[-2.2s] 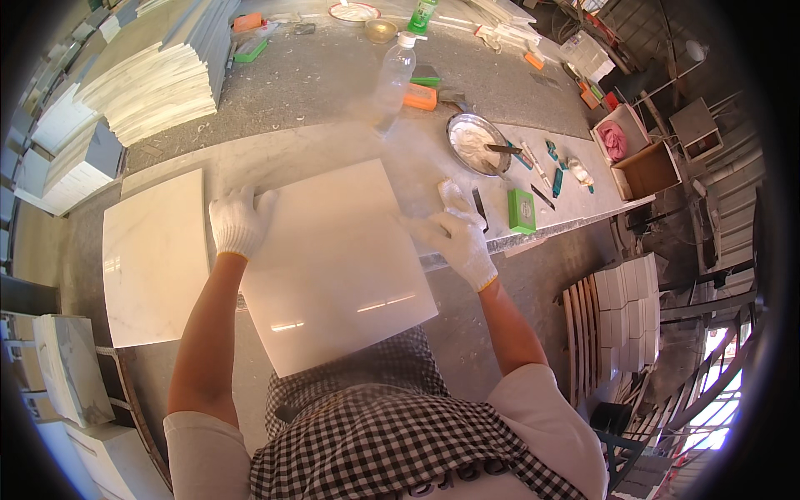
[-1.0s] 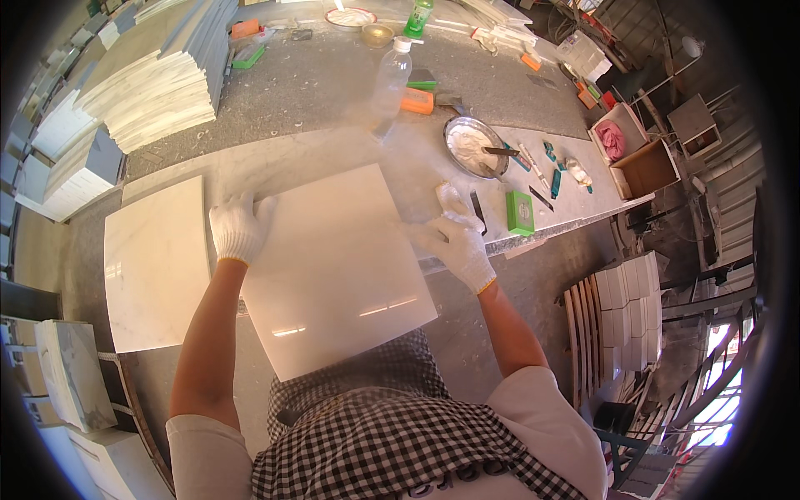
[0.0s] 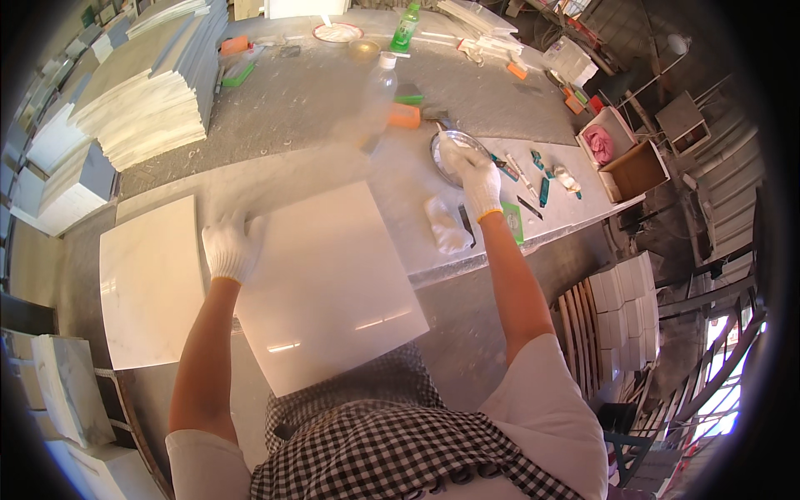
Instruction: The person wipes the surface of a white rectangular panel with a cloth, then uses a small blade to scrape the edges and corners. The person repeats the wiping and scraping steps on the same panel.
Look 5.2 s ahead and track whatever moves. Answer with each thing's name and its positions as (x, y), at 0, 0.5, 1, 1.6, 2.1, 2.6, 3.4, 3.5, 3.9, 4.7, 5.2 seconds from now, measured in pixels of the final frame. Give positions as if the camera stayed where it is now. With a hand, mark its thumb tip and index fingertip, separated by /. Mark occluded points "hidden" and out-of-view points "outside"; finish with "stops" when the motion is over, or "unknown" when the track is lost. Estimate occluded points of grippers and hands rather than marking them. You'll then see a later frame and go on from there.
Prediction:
small gray scraper blade: hidden hidden hidden (474, 177) (479, 184) (465, 264) (395, 323) (391, 321) (376, 319) (419, 300) (434, 263)
long dark scraper blade: (466, 225) (466, 225) (466, 225) (466, 225) (466, 225) (466, 225) (466, 225) (466, 225) (466, 225) (463, 227) (456, 244)
left hand: (260, 218)/(246, 219) (259, 220)/(245, 223) (260, 219)/(247, 224) (260, 217)/(246, 224) (258, 214)/(243, 221) (263, 216)/(247, 211) (405, 328)/(409, 336) (400, 327)/(406, 338) (388, 322)/(394, 333) (413, 307)/(409, 322) (427, 266)/(418, 274)
right hand: (453, 157)/(455, 154) (445, 145)/(449, 142) (467, 158)/(471, 152) (481, 183)/(485, 180) (481, 193)/(481, 188) (460, 276)/(459, 264) (408, 352)/(412, 326) (420, 346)/(421, 325) (461, 267)/(470, 249) (451, 243)/(457, 231) (452, 258)/(458, 244)

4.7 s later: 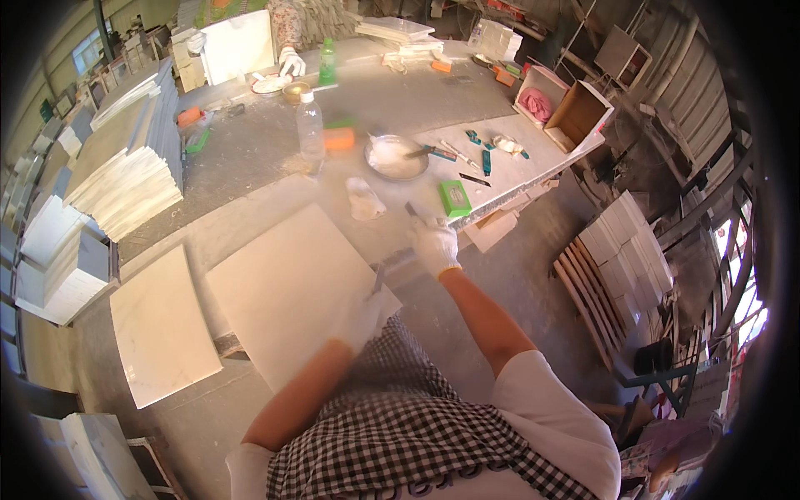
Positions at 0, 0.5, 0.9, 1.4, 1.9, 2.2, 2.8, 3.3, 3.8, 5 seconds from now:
small gray scraper blade: (379, 279) (387, 248) (388, 250) (387, 249) (387, 249) (386, 249) (384, 251) (378, 250) (372, 249) hidden
long dark scraper blade: (414, 214) (412, 230) (400, 252) (398, 254) (397, 252) (398, 252) (401, 251) (403, 250) (423, 252) (420, 204)
left hand: (383, 292)/(385, 307) (390, 256)/(387, 267) (385, 253)/(383, 266) (385, 253)/(381, 267) (385, 252)/(379, 266) (383, 251)/(379, 265) (367, 249)/(364, 250) (363, 245)/(360, 243) (373, 257)/(365, 264) (386, 300)/(390, 312)
right hand: (410, 233)/(412, 221) (415, 245)/(416, 231) (401, 263)/(405, 252) (402, 260)/(402, 254) (401, 260)/(400, 255) (401, 262)/(401, 260) (396, 270)/(398, 267) (399, 256)/(405, 261) (419, 267)/(420, 265) (379, 278)/(374, 294)

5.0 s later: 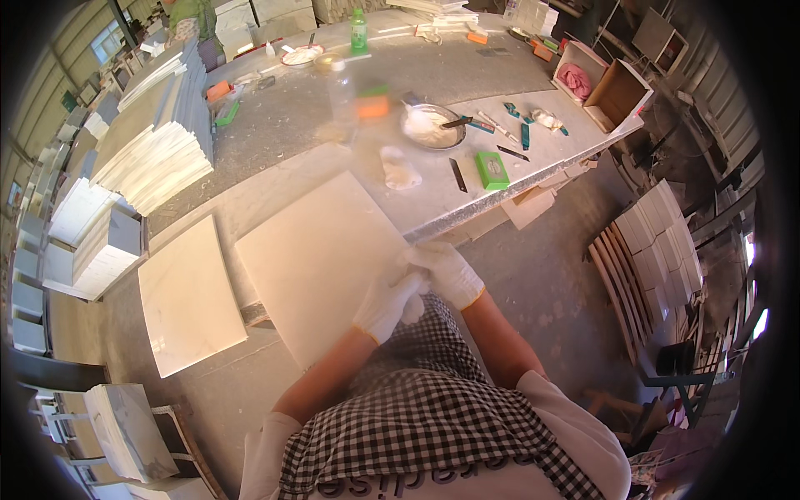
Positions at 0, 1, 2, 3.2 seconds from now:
white rectangular stone panel: (325, 262) (325, 262) (328, 262) (341, 260)
small gray scraper blade: hidden (404, 259) (424, 271) (423, 260)
left hand: (418, 273)/(421, 285) (407, 274)/(411, 292) (343, 266)/(336, 272) (269, 204)/(264, 229)
right hand: (412, 249)/(407, 266) (416, 247)/(408, 264) (426, 254)/(426, 265) (419, 273)/(422, 282)

